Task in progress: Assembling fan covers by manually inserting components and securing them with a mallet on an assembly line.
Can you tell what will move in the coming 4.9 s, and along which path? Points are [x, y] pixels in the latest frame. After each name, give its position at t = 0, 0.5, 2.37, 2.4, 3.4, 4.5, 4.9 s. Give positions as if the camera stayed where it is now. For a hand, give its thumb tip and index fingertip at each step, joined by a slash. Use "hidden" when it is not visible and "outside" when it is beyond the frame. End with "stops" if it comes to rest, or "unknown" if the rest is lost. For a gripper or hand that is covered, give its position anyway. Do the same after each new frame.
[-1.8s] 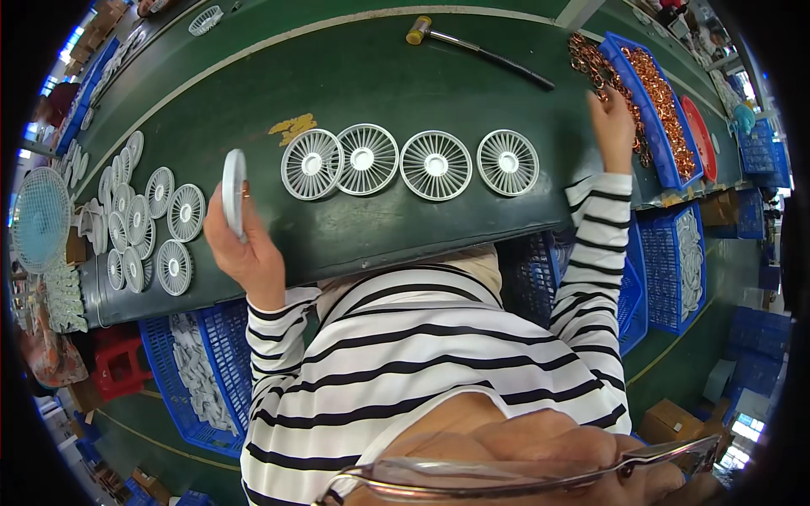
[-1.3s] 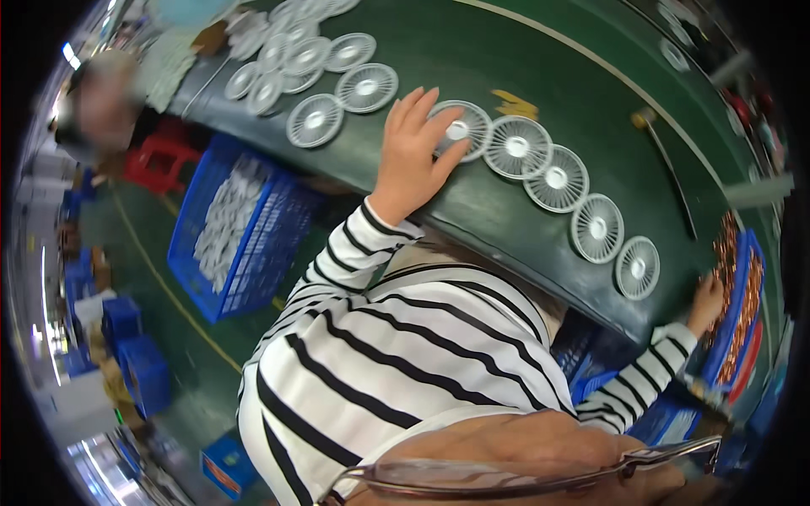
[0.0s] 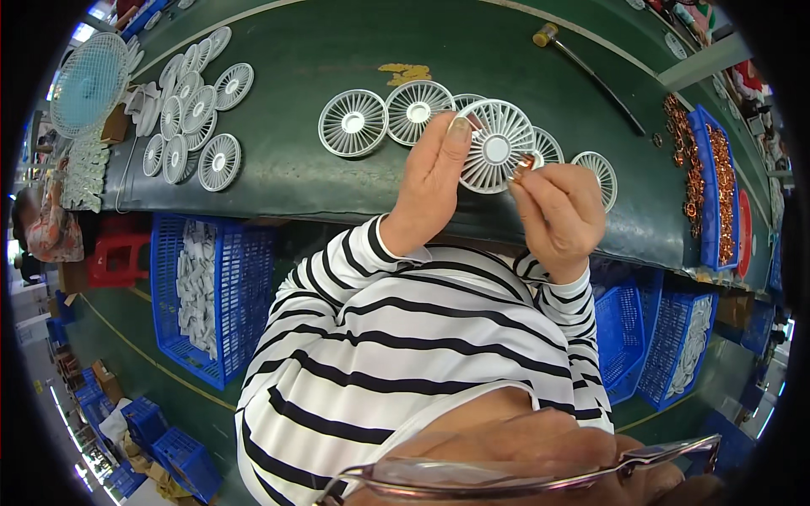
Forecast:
white round fan cover: [495, 147] [491, 148] [296, 115] [300, 117] stops
white round fan cover: [219, 162] [219, 162] [219, 162] [219, 162] [209, 144] [471, 141] [474, 198]
copper ring: [525, 162] [500, 151] hidden hidden hidden hidden hidden
copper ring: hidden hidden [652, 138] [651, 137] [653, 149] [493, 156] [472, 199]
left hand: [461, 123]/[481, 131] [496, 159]/[482, 121] [303, 130]/[294, 106] [310, 133]/[304, 109] [208, 160]/[201, 161] [458, 171]/[448, 126] [464, 201]/[468, 153]
right hand: [516, 184]/[526, 173] [504, 182]/[498, 161] [649, 140]/[655, 141] [648, 141]/[652, 144] [646, 160]/[652, 159] [488, 163]/[508, 144] [486, 216]/[483, 188]

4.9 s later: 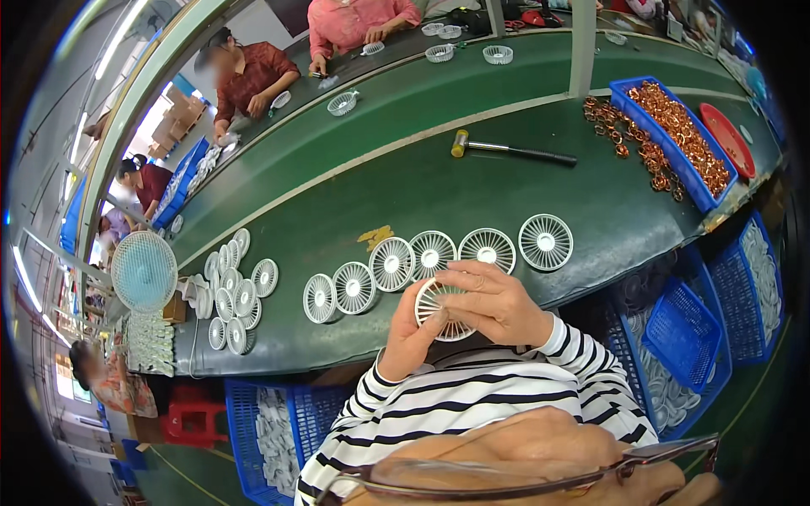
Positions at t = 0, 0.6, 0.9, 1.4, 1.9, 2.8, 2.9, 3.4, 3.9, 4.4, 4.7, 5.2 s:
yellow-headed mallet: [513, 151] [513, 151] [513, 151] [513, 151] [513, 151] [518, 146] [538, 145] [652, 219] [597, 252] [564, 301] [588, 250] [537, 266]
white round fan cover: [445, 309] [394, 310] [285, 315] [292, 307] stops
left hand: [441, 314]/[434, 278] [396, 321]/[378, 296] [291, 317]/[275, 305] [305, 314]/[296, 302] [457, 310]/[465, 295] [568, 320]/[581, 307] [568, 279]/[577, 235] [562, 267]/[549, 200] [565, 265]/[543, 192] [496, 279]/[489, 203] [513, 284]/[501, 206] [518, 282]/[492, 201]
right hand: [457, 317]/[443, 300] [449, 305]/[435, 264] [563, 211]/[560, 199] [605, 185]/[606, 179] [612, 141]/[618, 127] [541, 164]/[552, 163] [559, 164]/[568, 169] [669, 296]/[664, 269] [633, 304]/[627, 274] [617, 335]/[607, 315] [635, 312]/[626, 283] [595, 303]/[584, 277]

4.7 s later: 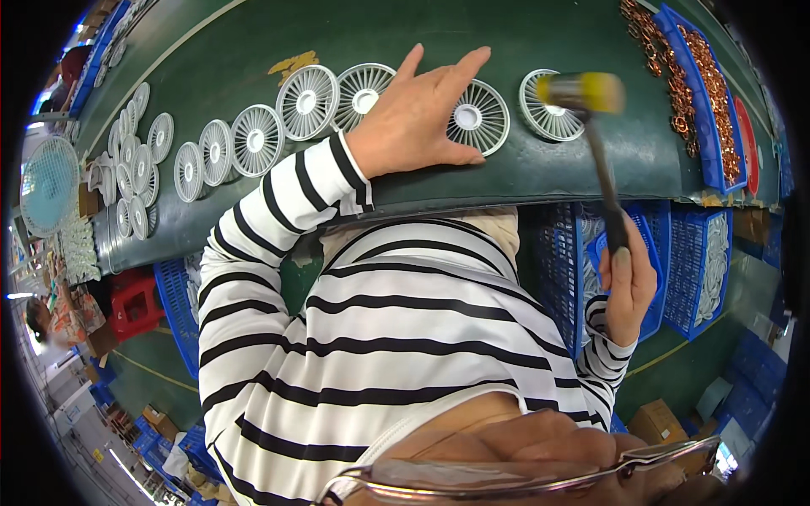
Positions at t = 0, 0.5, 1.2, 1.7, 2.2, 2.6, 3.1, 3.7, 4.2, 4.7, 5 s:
yellow-headed mallet: [600, 162] [526, 155] [558, 129] [450, 134] [450, 139] [419, 142] [389, 164] [378, 135] [319, 147] [323, 191] [343, 117]
white round fan cover: [471, 118] [471, 117] [473, 46] stops
white round fan cover: [366, 99] [366, 99] [408, 120] [417, 120] [453, 39] stops
white round fan cover: [308, 102] [308, 102] [308, 102] [308, 102] [334, 116] [356, 127] [358, 29] stops
white round fan cover: [256, 140] [256, 140] [256, 140] [256, 140] [256, 140] [256, 140] [265, 143] [282, 147] [271, 153] [226, 88] [226, 88]
white round fan cover: [215, 153] [215, 153] [215, 153] [215, 153] [215, 153] [215, 153] [215, 153] [215, 153] [215, 153] [224, 146] [280, 152]
left hand: [474, 156]/[486, 50] [482, 155]/[475, 40] [418, 157]/[419, 53] [428, 160]/[407, 45] [358, 152]/[334, 53] [386, 166]/[348, 57] [327, 168]/[278, 75] [336, 165]/[282, 85] [339, 166]/[271, 88] [243, 155]/[197, 104] [308, 170]/[260, 102]
right hand: [615, 252]/[616, 215] [576, 222]/[574, 185] [601, 221]/[595, 181] [541, 200]/[535, 161] [546, 200]/[537, 168] [527, 195]/[516, 159] [510, 204]/[492, 174] [497, 186]/[480, 152] [454, 158]/[437, 133] [448, 191]/[431, 169] [478, 143]/[465, 119]

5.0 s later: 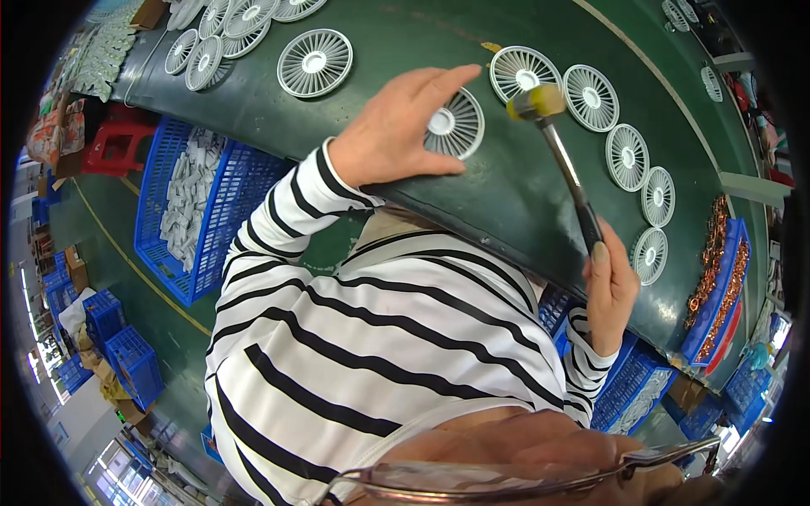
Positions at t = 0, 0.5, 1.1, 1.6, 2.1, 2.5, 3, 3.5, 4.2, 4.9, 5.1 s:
yellow-headed mallet: [568, 175] [565, 171] [605, 168] [589, 161] [576, 159] [499, 184] [604, 164] [491, 170] [611, 185] [652, 50] [654, 115]
white round fan cover: [649, 257] [649, 257] [649, 257] [649, 257] [649, 257] [649, 257] [649, 257] [649, 257] [661, 230] [714, 85] [714, 85]
white round fan cover: [590, 97] [590, 97] [590, 97] [590, 97] [590, 97] [590, 97] [590, 97] [590, 97] [590, 97] outside [688, 19]
white round fan cover: [444, 123] [449, 127] [455, 105] [469, 91] outside stops
white round fan cover: [315, 63] [315, 63] [315, 63] [315, 63] [315, 63] [335, 71] [445, 121] [458, 121] [577, 107] outside outside
left hand: [454, 159]/[477, 69] [463, 170]/[453, 49] [455, 104]/[459, 84] [472, 100]/[455, 69] [473, 112]/[464, 58] [368, 88]/[336, 51] [465, 156]/[462, 84] [469, 155]/[432, 52] [538, 157]/[571, 97] outside [622, 11]/[630, 10]
right hand: [597, 246]/[596, 221] [577, 247]/[578, 216] [610, 223]/[588, 197] [591, 228]/[582, 196] [574, 233]/[575, 201] [538, 246]/[539, 216] [596, 268]/[605, 230] [531, 233]/[536, 199] [611, 231]/[626, 231] [656, 88]/[666, 99] [659, 154]/[670, 161]

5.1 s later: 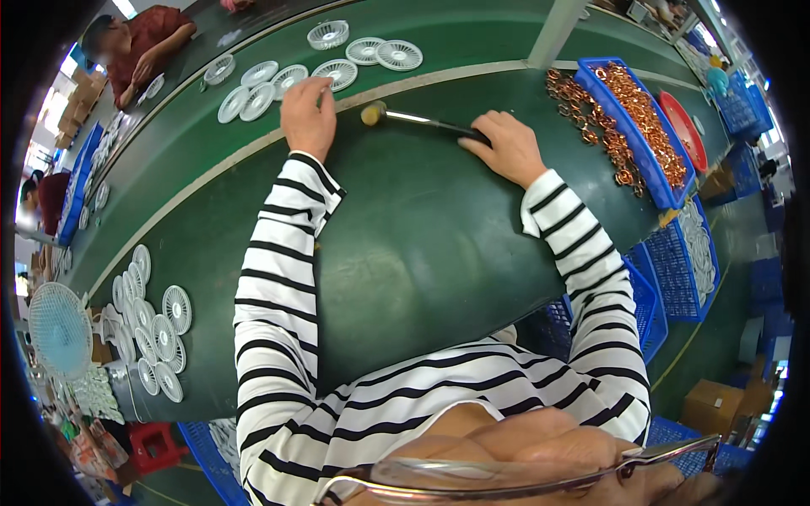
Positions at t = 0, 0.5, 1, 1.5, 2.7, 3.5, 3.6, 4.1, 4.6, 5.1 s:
yellow-headed mallet: [430, 123] [452, 141] stops
handful of copper rings: hidden hidden [638, 128] [639, 127] [604, 91] [571, 111] [571, 111] hidden hidden hidden
handful of copper rings: hidden hidden hidden hidden hidden [630, 111] [632, 110] [604, 92] [571, 112] [571, 112]
left hand: [327, 89]/[329, 81] [503, 343]/[527, 339] [498, 336]/[517, 326] [501, 335]/[521, 328] [498, 337]/[519, 331] [502, 336]/[522, 329] [502, 335]/[521, 330] [510, 336]/[518, 330] [513, 335]/[525, 328] [519, 335]/[526, 327]
right hand: [466, 141]/[480, 132] [585, 104]/[592, 104] [619, 128]/[627, 123] [631, 127]/[635, 120] [607, 91]/[607, 85] [619, 114]/[625, 108] [623, 115]/[628, 111] [600, 96]/[603, 85] [565, 121]/[565, 106] [582, 105]/[579, 96]

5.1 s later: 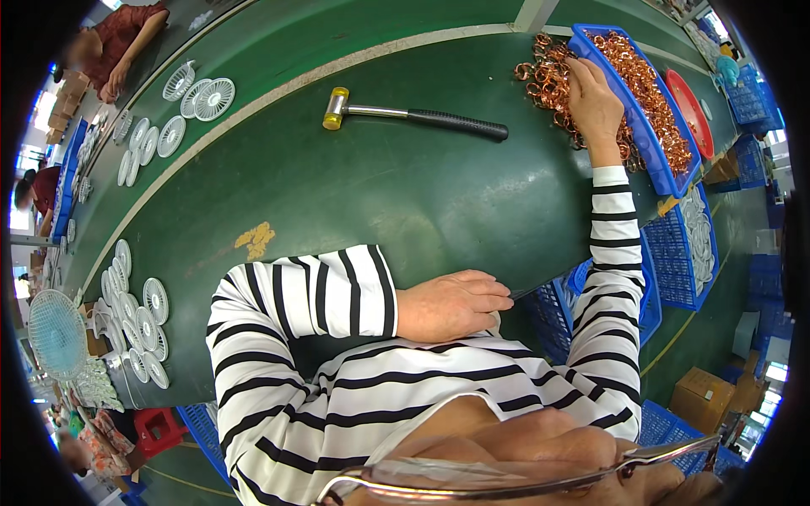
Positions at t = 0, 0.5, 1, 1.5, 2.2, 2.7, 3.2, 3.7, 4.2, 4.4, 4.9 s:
white round fan cover: hidden hidden [107, 329] [112, 292] [179, 331] [186, 315] [296, 356] [323, 329] [376, 355] [377, 343] [383, 341]
white round fan cover: hidden hidden [111, 318] [121, 265] [192, 269] [196, 275] stops
white round fan cover: hidden hidden [111, 301] [124, 250] [207, 292] stops
copper ring: hidden hidden [414, 159] [413, 159] [413, 158] [405, 218] [366, 298] [351, 287] [384, 353] [381, 323] [388, 321]
left hand: [480, 330]/[489, 322] [481, 327]/[492, 319] [367, 250]/[368, 237] [127, 232]/[118, 241] [219, 265]/[224, 253] [220, 243]/[184, 228] [293, 294]/[310, 287] [348, 299]/[330, 279] [381, 362]/[377, 307] [376, 333]/[369, 290] [367, 324]/[382, 291]
right hand: [572, 72]/[569, 61] [507, 73]/[513, 70] [416, 148]/[413, 143] [409, 130]/[417, 120] [417, 162]/[423, 155] [411, 237]/[412, 225] [372, 310]/[373, 308] [353, 295]/[356, 287] [388, 360]/[365, 349] [392, 324]/[377, 312] [385, 333]/[394, 317]

